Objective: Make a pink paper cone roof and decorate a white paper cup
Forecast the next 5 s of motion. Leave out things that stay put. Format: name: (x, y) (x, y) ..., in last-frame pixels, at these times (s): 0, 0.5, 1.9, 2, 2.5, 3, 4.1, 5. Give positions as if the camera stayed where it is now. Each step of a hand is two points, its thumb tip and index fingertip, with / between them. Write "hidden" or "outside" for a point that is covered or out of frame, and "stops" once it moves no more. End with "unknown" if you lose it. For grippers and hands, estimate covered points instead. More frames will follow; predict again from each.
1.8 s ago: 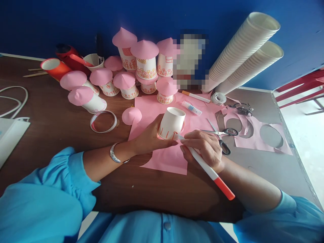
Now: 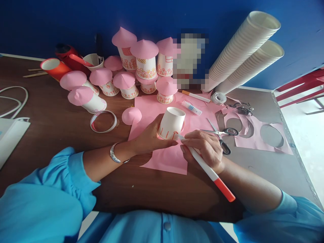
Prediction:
left hand: (181, 144)/(175, 119) (181, 144)/(175, 120) (181, 145)/(175, 121) (182, 144)/(174, 121) (182, 143)/(174, 120) (180, 144)/(175, 119) (181, 142)/(174, 119) (176, 137)/(173, 119)

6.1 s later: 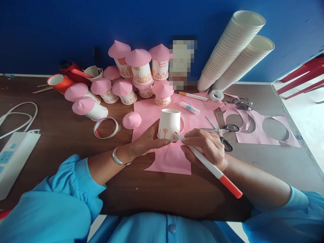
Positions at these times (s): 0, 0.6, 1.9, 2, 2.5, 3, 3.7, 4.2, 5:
white marker with red cap: (209, 165) (202, 166) (207, 167) (208, 168) (206, 167) stops
left hand: (173, 142)/(174, 127) (174, 143)/(175, 126) (177, 144)/(175, 129) stops
right hand: (183, 144)/(183, 144) (179, 150)/(179, 147) (181, 148)/(183, 148) (182, 148)/(182, 148) (181, 146)/(181, 147) stops

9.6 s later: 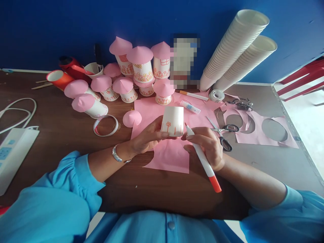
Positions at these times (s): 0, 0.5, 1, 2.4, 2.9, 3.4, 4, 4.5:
white marker with red cap: (203, 158) (199, 164) (206, 167) stops
left hand: (171, 134)/(177, 121) (177, 144)/(176, 126) stops
right hand: (185, 146)/(186, 137) (182, 159)/(180, 148) (184, 147)/(182, 148) stops

